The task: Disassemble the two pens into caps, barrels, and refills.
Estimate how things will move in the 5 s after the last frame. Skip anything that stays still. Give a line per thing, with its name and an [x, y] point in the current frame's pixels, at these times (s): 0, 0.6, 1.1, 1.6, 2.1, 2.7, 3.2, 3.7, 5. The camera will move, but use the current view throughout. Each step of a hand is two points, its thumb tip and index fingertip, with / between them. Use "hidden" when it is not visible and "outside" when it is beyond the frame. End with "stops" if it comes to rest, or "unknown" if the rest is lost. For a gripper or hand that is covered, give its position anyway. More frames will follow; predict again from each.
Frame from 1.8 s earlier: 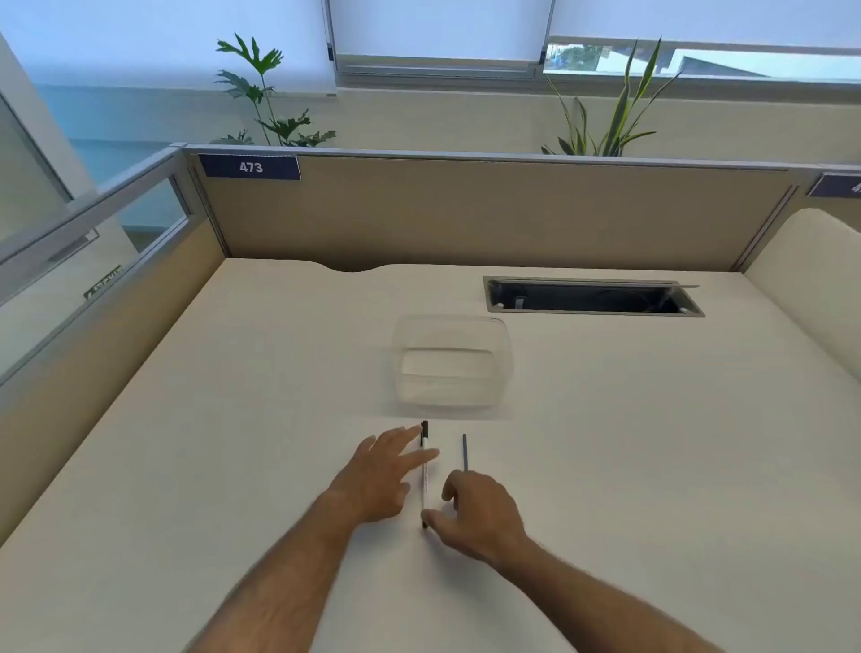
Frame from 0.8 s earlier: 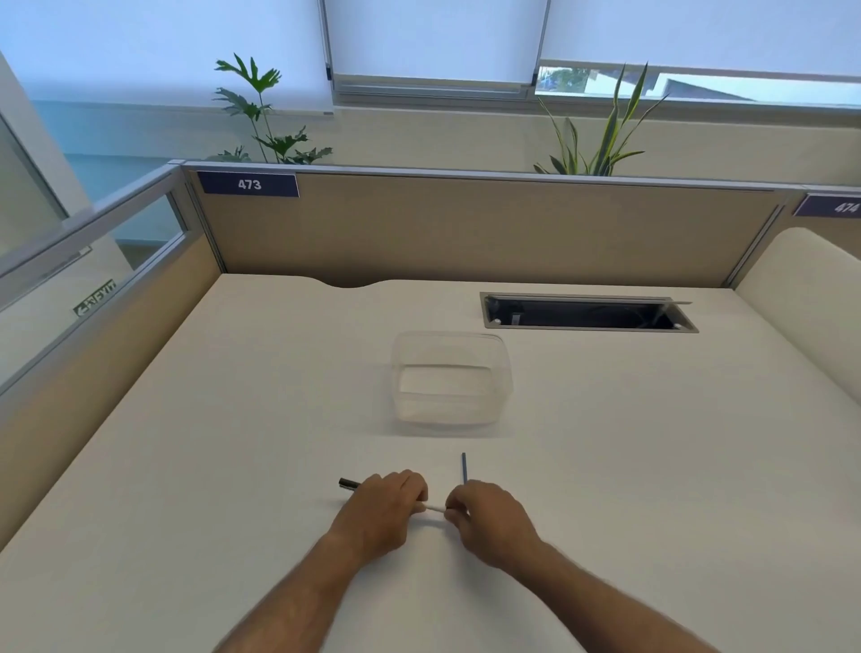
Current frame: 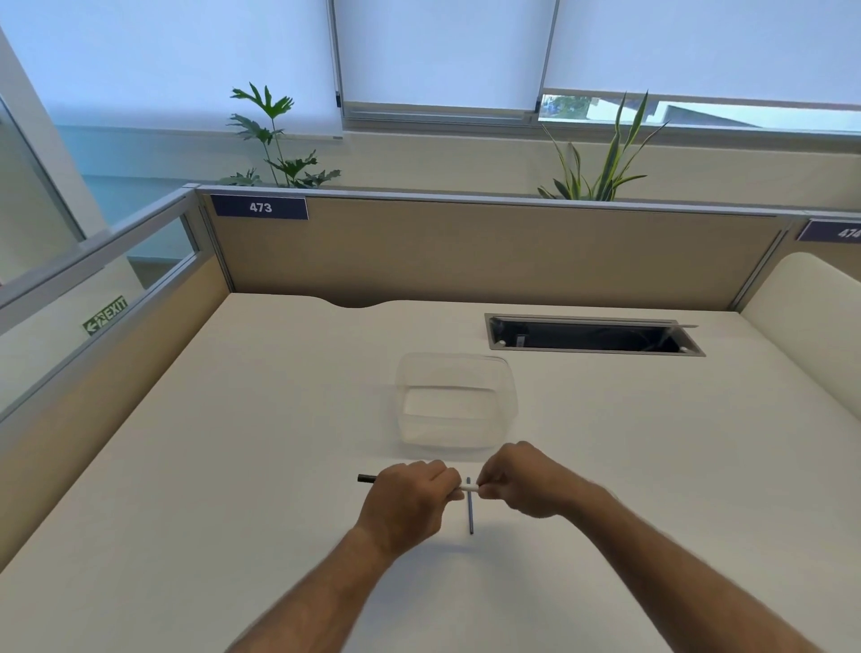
white pen barrel with black cap: [421, 483] [425, 475] [434, 473] [433, 465] [432, 472] [437, 466] stops
left hand: [456, 493]/[443, 493] [459, 472]/[446, 475] [466, 481]/[454, 481] [463, 473]/[453, 478] [463, 465]/[455, 471] [473, 467]/[457, 465] [466, 459]/[456, 463] [477, 469]/[466, 459] [468, 459]/[470, 459]
right hand: [481, 488]/[477, 486] [493, 473]/[491, 485] [482, 486]/[491, 489] [484, 475]/[495, 483] [491, 475]/[506, 484] [492, 467]/[497, 477] [488, 468]/[489, 458] [492, 469]/[496, 470] [485, 487]/[483, 438]

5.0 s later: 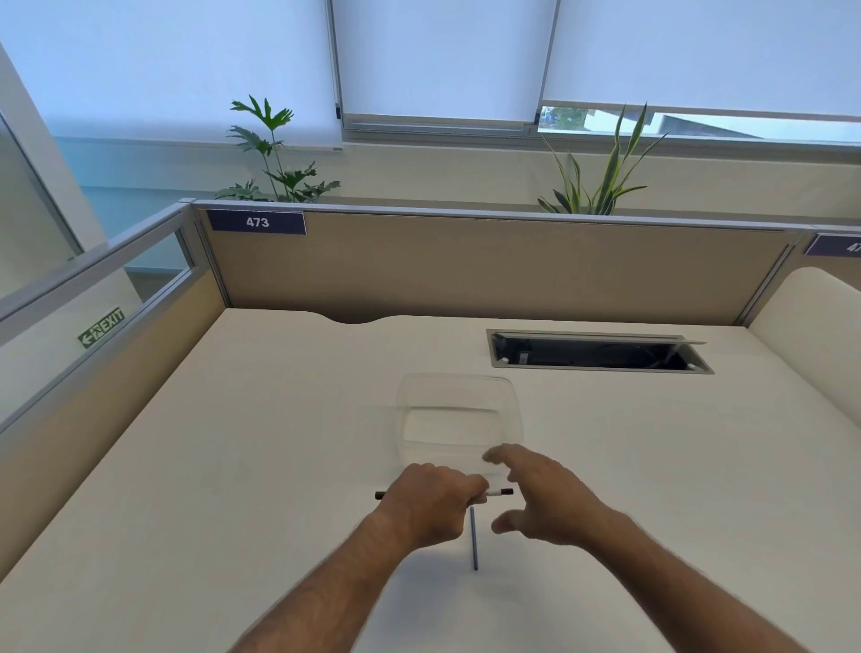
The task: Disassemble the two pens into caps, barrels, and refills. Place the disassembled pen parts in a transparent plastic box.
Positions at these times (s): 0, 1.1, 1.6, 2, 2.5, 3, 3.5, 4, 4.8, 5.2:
white pen barrel with black cap: [439, 494] [441, 501] [439, 500] [437, 495] [433, 499] [428, 497] [437, 482] [435, 490] [453, 461] [474, 466]
short black pen end piece: [506, 491] [510, 498] [508, 498] [505, 492] [505, 497] [509, 492] [524, 502] [520, 525] [516, 533] [514, 537]
left hand: [472, 492]/[475, 491] [496, 496]/[488, 495] [490, 492]/[495, 496] [487, 485]/[483, 489] [477, 491]/[472, 496] [475, 490]/[465, 497] [464, 466]/[454, 467] [453, 466]/[442, 465] [446, 442]/[435, 440] [456, 476]/[441, 478]
right hand: [491, 523]/[488, 469] [510, 499]/[512, 502] [511, 503]/[520, 509] [492, 521]/[490, 459] [501, 505]/[501, 492] [510, 494]/[508, 498] [522, 519]/[522, 510] [525, 543]/[527, 541] [479, 476]/[474, 490] [500, 458]/[512, 443]

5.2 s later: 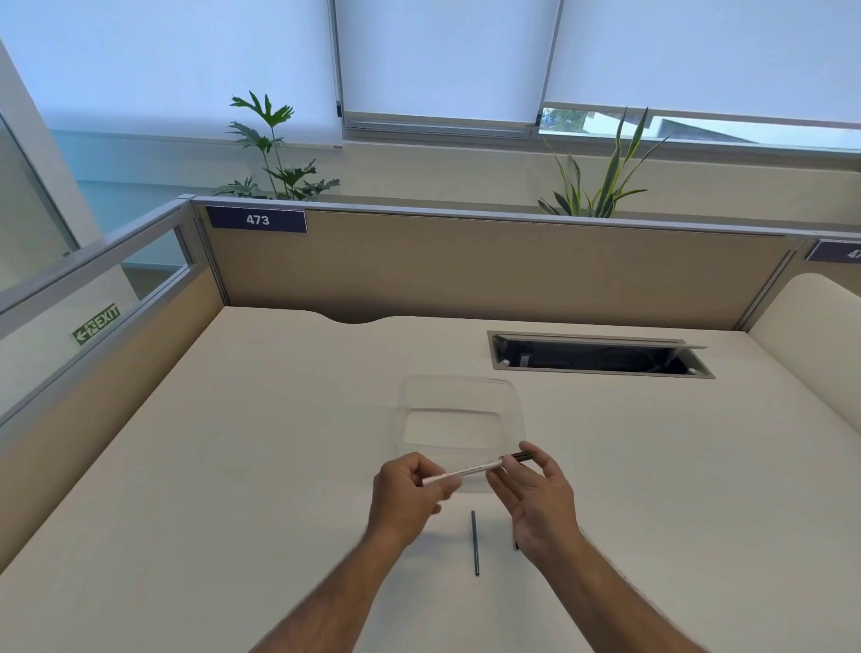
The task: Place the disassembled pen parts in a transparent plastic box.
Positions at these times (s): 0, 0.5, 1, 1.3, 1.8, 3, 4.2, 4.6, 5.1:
white pen barrel with black cap: [476, 470] [466, 471] [449, 480] [443, 484] [442, 490] [444, 485] [446, 480] [449, 469] [496, 429]
dark blue pen refill: hidden hidden hidden hidden hidden hidden [431, 508] [430, 508] [428, 490]
left hand: [458, 480]/[443, 483] [415, 507]/[409, 485] [394, 515]/[371, 468] [394, 515]/[372, 468] [394, 514]/[373, 468] [395, 515]/[372, 469] [398, 514]/[376, 471] [448, 517]/[434, 499] [436, 500]/[436, 495]
right hand: [502, 462]/[514, 447] [474, 458]/[482, 429] [452, 474]/[452, 441] [447, 477]/[446, 449] [442, 483]/[441, 456] [447, 476]/[449, 453] [450, 470]/[456, 444] [455, 458]/[463, 432] [516, 417]/[533, 401]

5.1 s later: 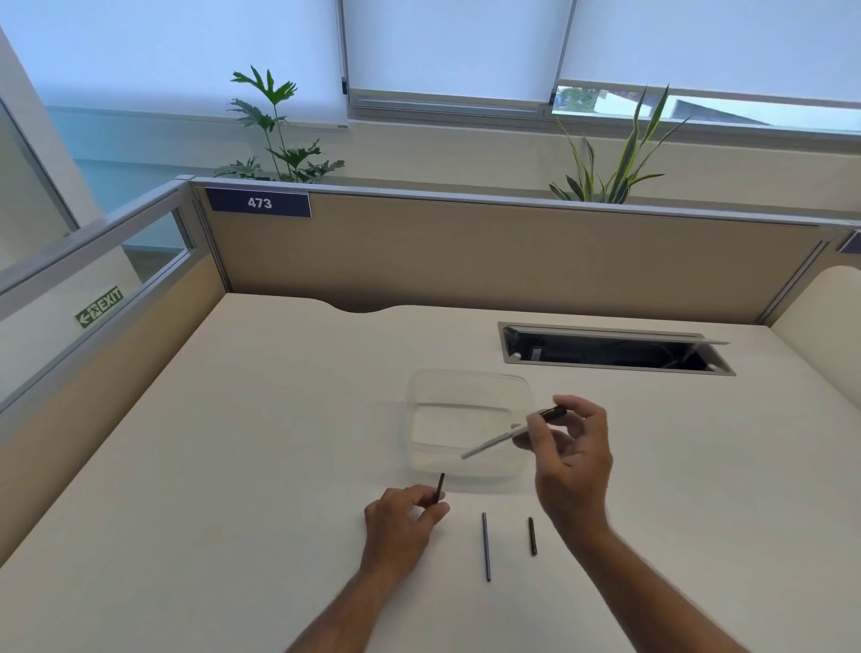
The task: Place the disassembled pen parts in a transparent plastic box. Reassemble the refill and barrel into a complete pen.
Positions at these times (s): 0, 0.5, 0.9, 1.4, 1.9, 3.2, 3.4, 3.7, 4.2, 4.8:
white pen barrel with black cap: [514, 434] [480, 478] [467, 482] [459, 480] [434, 471] [440, 476] [441, 477] [439, 478] [443, 480] [454, 484]
blue pen refill: [486, 547] [486, 547] [486, 547] [486, 547] [486, 547] [490, 548] [491, 550] [490, 524] [513, 434] [504, 423]
dark blue pen refill: [439, 493] [457, 465] [472, 459] [487, 444] [480, 415] [489, 446] stops
left hand: [446, 503]/[446, 498] [472, 470]/[482, 467] [480, 465]/[484, 464] [463, 467]/[478, 455] [439, 458]/[440, 439] [451, 462]/[455, 453] [452, 464]/[456, 455] [450, 466]/[454, 457] [460, 469]/[467, 455] [475, 471]/[476, 447]
right hand: [535, 420]/[555, 405] [513, 494]/[532, 493] [487, 471]/[491, 461] [481, 444]/[480, 433] [481, 416]/[473, 402] [487, 555]/[499, 546] [490, 549]/[501, 538] [490, 522]/[492, 519] [505, 436]/[507, 428] [499, 426]/[496, 413]

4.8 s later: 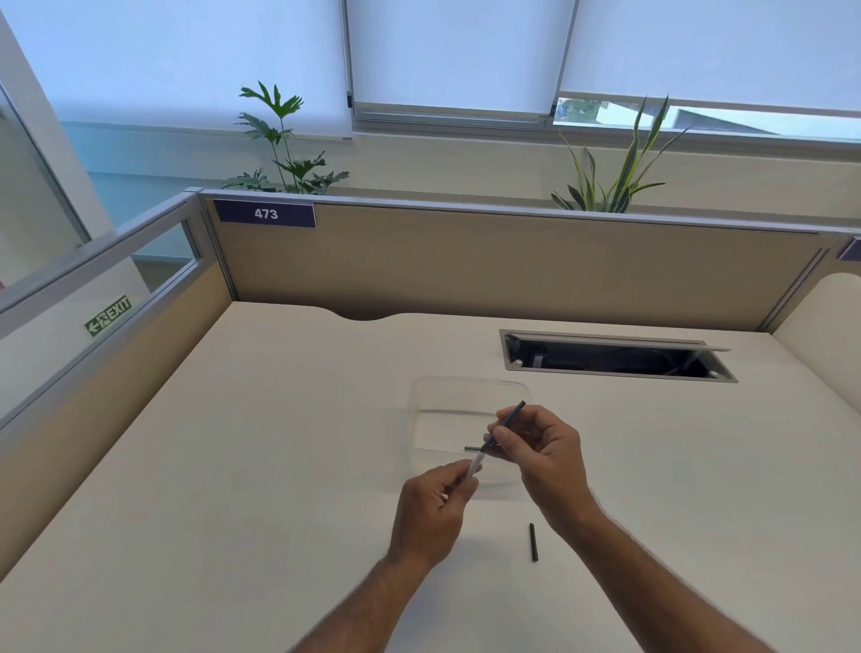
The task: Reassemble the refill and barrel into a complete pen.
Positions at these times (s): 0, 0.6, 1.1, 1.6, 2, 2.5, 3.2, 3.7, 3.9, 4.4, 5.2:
blue pen refill: [502, 427] [490, 440] hidden hidden hidden hidden hidden hidden hidden hidden hidden
short black pen end piece: [533, 543] [533, 543] [533, 543] [534, 541] [534, 541] [536, 554] [523, 523] [519, 474] [520, 470] [510, 471] [520, 477]
left hand: [476, 476]/[476, 452] [479, 474]/[480, 447] [474, 476]/[479, 450] [471, 480]/[475, 463] [472, 481]/[477, 463] [471, 480]/[476, 465] [468, 483]/[474, 459] [472, 486]/[478, 465] [471, 486]/[477, 464] [473, 492]/[479, 475] [477, 497]/[488, 480]
right hand: [499, 431]/[496, 418] [482, 449]/[485, 439] [498, 466]/[506, 451] [526, 554]/[554, 562] [546, 555]/[550, 570] [531, 557]/[551, 560] [527, 534]/[517, 523] [510, 490]/[510, 470] [516, 478]/[508, 465] [506, 476]/[495, 462] [508, 486]/[495, 461]

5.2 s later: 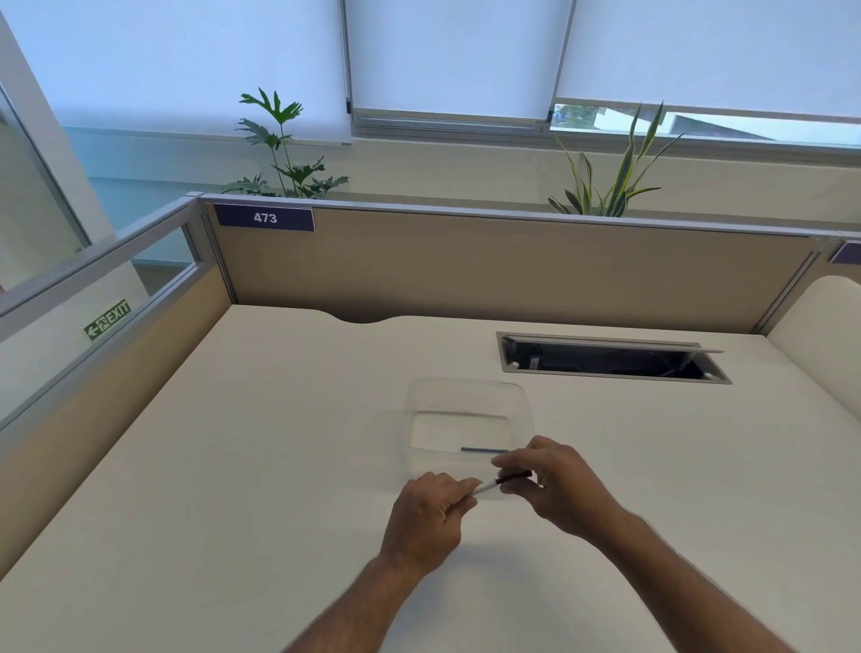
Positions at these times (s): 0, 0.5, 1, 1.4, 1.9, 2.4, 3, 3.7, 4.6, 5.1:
left hand: [472, 496]/[483, 479] [467, 497]/[480, 480] [467, 498]/[479, 482] [466, 497]/[479, 481] [454, 495]/[478, 486] [454, 500]/[478, 502] [477, 499]/[472, 518] [483, 486]/[483, 499] [488, 484]/[476, 497] [491, 497]/[488, 525]
right hand: [503, 485]/[490, 460] [511, 480]/[503, 465] [506, 483]/[500, 472] [504, 483]/[494, 470] [505, 484]/[494, 473] [501, 492]/[493, 480] [495, 499]/[495, 510] [509, 485]/[495, 490] [509, 468]/[506, 503] [510, 485]/[522, 505]

